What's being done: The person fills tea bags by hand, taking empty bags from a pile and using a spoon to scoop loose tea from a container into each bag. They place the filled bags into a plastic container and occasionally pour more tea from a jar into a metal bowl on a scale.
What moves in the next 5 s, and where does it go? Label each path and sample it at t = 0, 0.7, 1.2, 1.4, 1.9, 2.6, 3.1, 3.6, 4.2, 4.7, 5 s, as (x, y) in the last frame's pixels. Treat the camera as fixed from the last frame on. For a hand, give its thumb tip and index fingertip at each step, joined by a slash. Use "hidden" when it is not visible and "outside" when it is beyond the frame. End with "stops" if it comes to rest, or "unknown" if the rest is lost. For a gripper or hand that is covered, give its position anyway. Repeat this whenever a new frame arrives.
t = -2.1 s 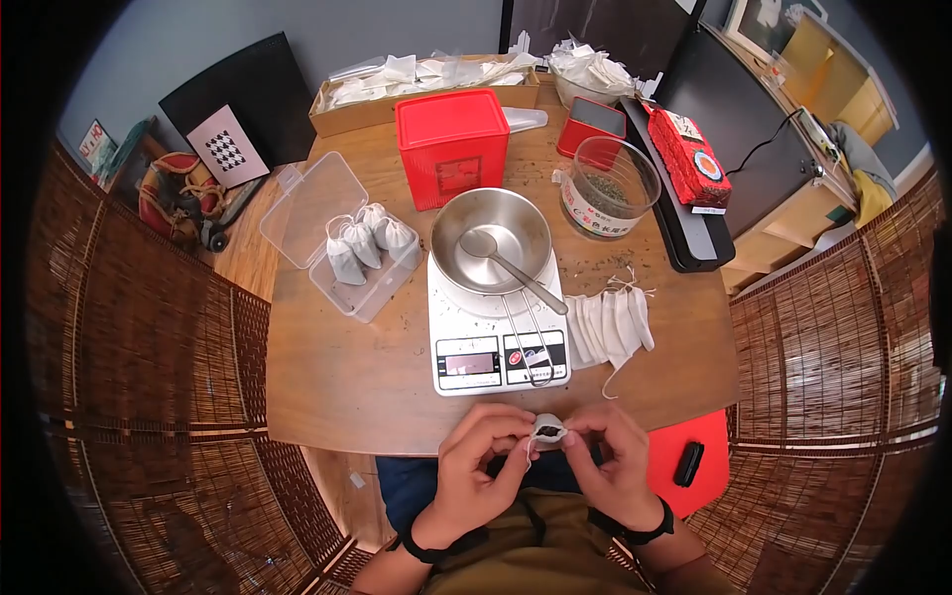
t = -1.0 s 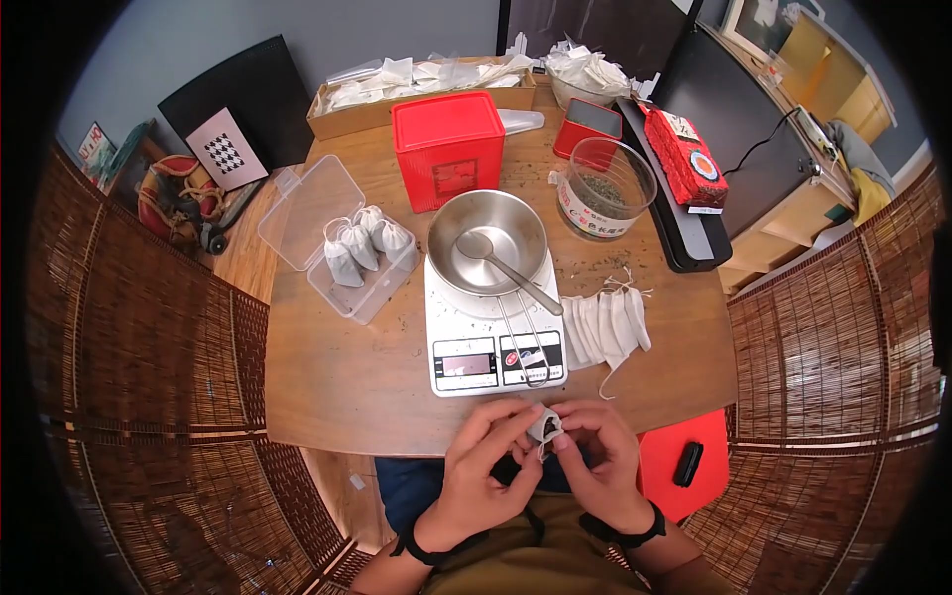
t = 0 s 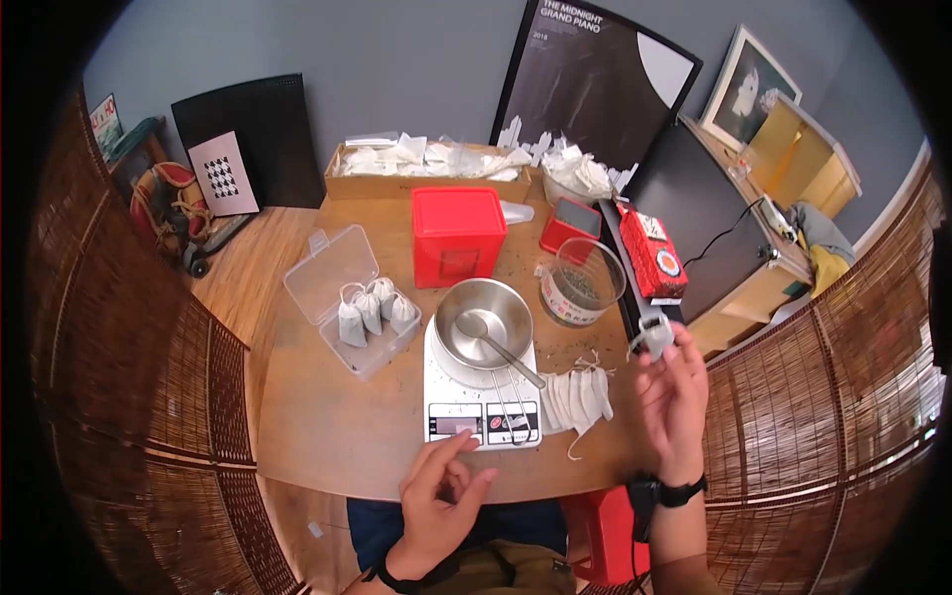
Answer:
white drawstring tea bag: (654, 333) (615, 248) (607, 254) (596, 273) (608, 269) (624, 269) (603, 395) hidden hidden (609, 390) (609, 390)
white drawstring tea bag: (402, 311) (402, 311) (402, 311) (402, 311) (402, 311) (402, 311) (402, 311) (402, 311) (397, 318) (528, 468) (531, 465)
left hand: (486, 476)/(469, 432) (458, 455)/(444, 427) (458, 457)/(446, 430) (457, 457)/(445, 430) (460, 457)/(448, 432) (460, 457)/(448, 433) (467, 461)/(458, 435) (460, 461)/(448, 433) (458, 464)/(445, 434) (463, 462)/(455, 438) (510, 478)/(513, 461)
right hand: (671, 348)/(669, 325) (628, 252)/(632, 238) (619, 256)/(622, 244) (605, 268)/(610, 256) (624, 254)/(625, 253) (645, 268)/(639, 263) (621, 408)/(621, 399) (550, 379)/(535, 363) (412, 326)/(400, 312) (544, 474)/(545, 463) (538, 482)/(540, 472)

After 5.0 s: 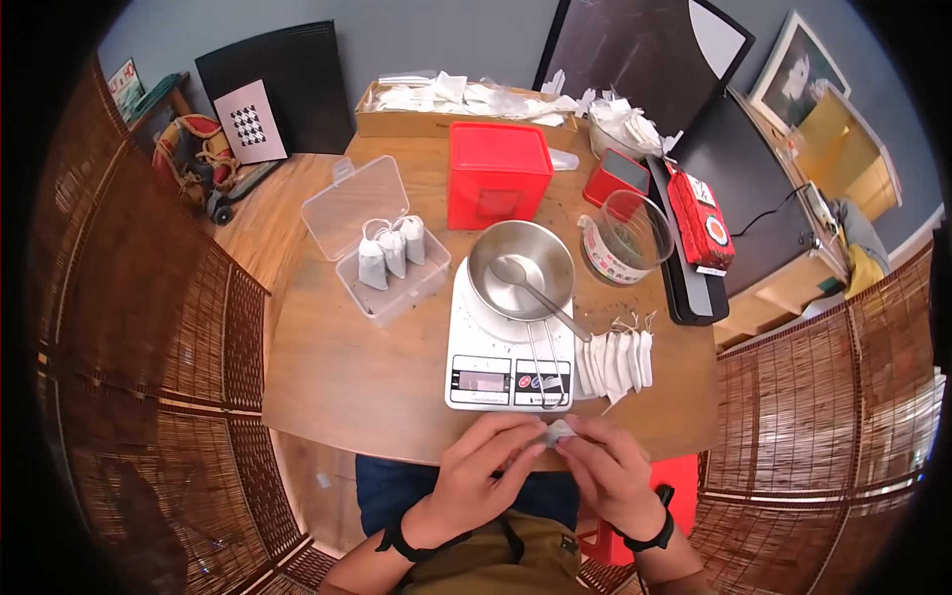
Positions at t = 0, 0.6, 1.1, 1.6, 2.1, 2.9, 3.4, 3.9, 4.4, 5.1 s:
white drawstring tea bag: (558, 433) (552, 444) (544, 445) (544, 447) (548, 443) (551, 460) (663, 372) (668, 228) (665, 210) (657, 222)
left hand: (535, 446)/(541, 427) (546, 453)/(548, 440) (532, 443)/(530, 438) (540, 454)/(542, 441) (534, 450)/(536, 442) (554, 472)/(554, 440) (552, 472)/(540, 429) (498, 421)/(490, 405) stops
right hand: (564, 452)/(568, 442) (567, 453)/(572, 441) (563, 452)/(573, 444) (563, 455)/(566, 436) (567, 447)/(572, 438) (576, 458)/(564, 433) (673, 383)/(667, 360) (689, 232)/(698, 219) (690, 212)/(694, 206) (676, 213)/(680, 209)

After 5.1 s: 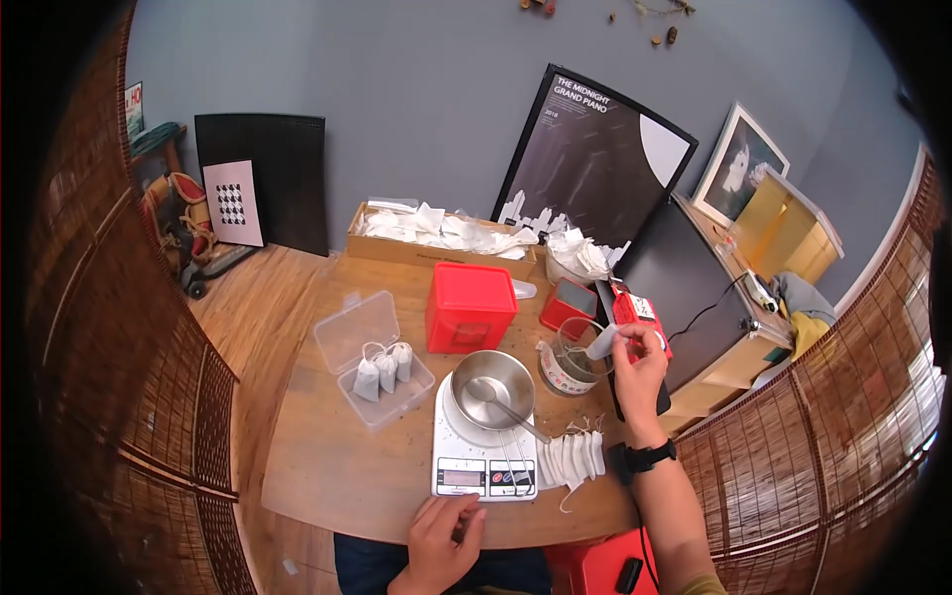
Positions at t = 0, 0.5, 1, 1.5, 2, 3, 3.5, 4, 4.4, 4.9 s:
white drawstring tea bag: (602, 342) (590, 351) (606, 340) (609, 339) (616, 347) (606, 436) (606, 436) (608, 436) (596, 452) hidden
left hand: (478, 506)/(474, 493) (485, 514)/(481, 501) (485, 514)/(480, 503) (485, 516)/(482, 505) (488, 516)/(485, 506) (492, 517)/(490, 507) (493, 518)/(490, 510) (492, 517)/(489, 509) (490, 517)/(485, 508) (487, 528)/(483, 514)
right hand: (617, 334)/(620, 331) (608, 338)/(611, 337) (620, 331)/(623, 329) (623, 333)/(626, 333) (629, 338)/(630, 339) (607, 391)/(616, 384) (589, 387)/(604, 382) (608, 453)/(620, 453) (602, 452)/(617, 444) (396, 411)/(391, 390)

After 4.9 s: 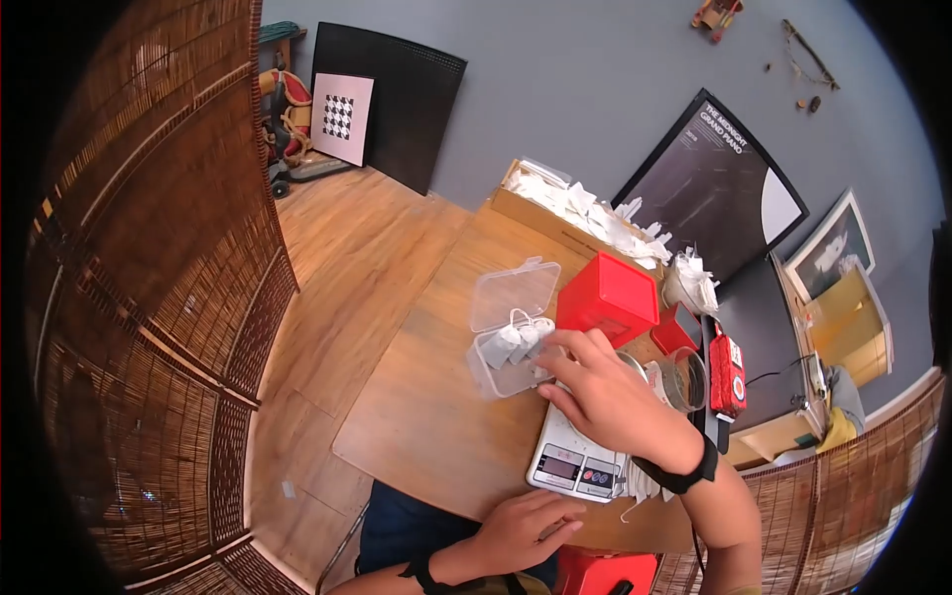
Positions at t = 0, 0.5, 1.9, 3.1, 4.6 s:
white drawstring tea bag: (541, 332) (553, 345) (594, 526) (584, 523) (582, 525)
left hand: (577, 523)/(578, 509) (578, 523)/(579, 510) (597, 530)/(607, 519) (584, 526)/(594, 513) (580, 532)/(597, 506)
right hand: (548, 392)/(546, 368) (574, 367)/(574, 348) (605, 534)/(614, 523) (603, 527)/(613, 513) (601, 532)/(604, 512)

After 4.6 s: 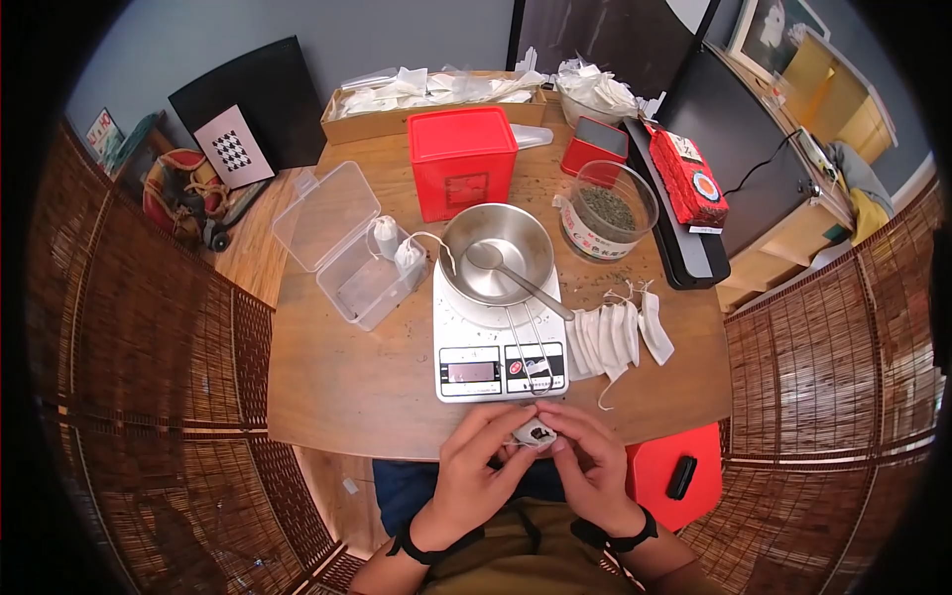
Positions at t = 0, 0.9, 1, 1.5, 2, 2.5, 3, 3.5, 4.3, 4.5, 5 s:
white drawstring tea bag: (535, 434) (683, 301) (708, 241) (646, 178) (647, 176) (642, 179) (621, 194) (639, 176) (642, 183) (646, 185) (705, 246)
left hand: (527, 446)/(528, 410) (518, 446)/(496, 382) (511, 431)/(492, 379) (500, 417)/(487, 383) (503, 415)/(492, 386) (504, 418)/(496, 386) (505, 420)/(497, 394) (509, 421)/(501, 394) stops
right hand: (557, 439)/(541, 415) (704, 315)/(695, 284) (725, 256)/(728, 235) (660, 183)/(669, 166) (656, 181)/(663, 168) (651, 184)/(658, 171) (634, 196)/(637, 182) (662, 172)/(664, 165) (667, 179)/(667, 171) (672, 182)/(668, 178) (732, 260)/(733, 252)

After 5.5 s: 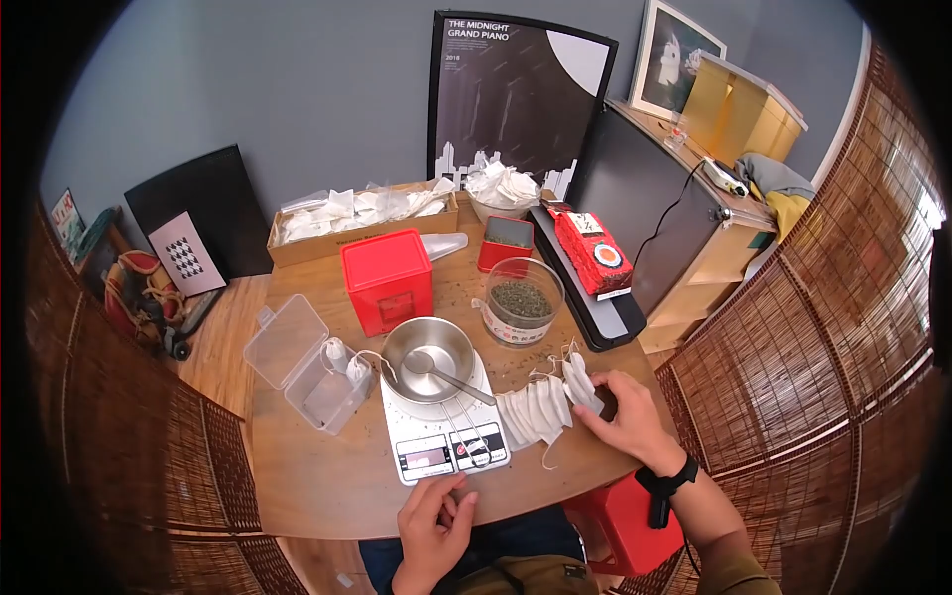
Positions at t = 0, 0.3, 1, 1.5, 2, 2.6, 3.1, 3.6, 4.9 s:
white drawstring tea bag: (582, 378) (597, 368) (573, 396) hidden hidden (576, 395) stops
white drawstring tea bag: (359, 372) (359, 372) (359, 372) (359, 372) (351, 368) (502, 484) (504, 490) (503, 493) (501, 497)
right hand: (587, 404)/(596, 387) (616, 394)/(615, 385) (573, 422)/(586, 409) (407, 393)/(400, 376) (354, 366)/(348, 362) (527, 494)/(516, 487) (522, 500)/(516, 484) (522, 495)/(516, 483) (513, 490)/(512, 480)

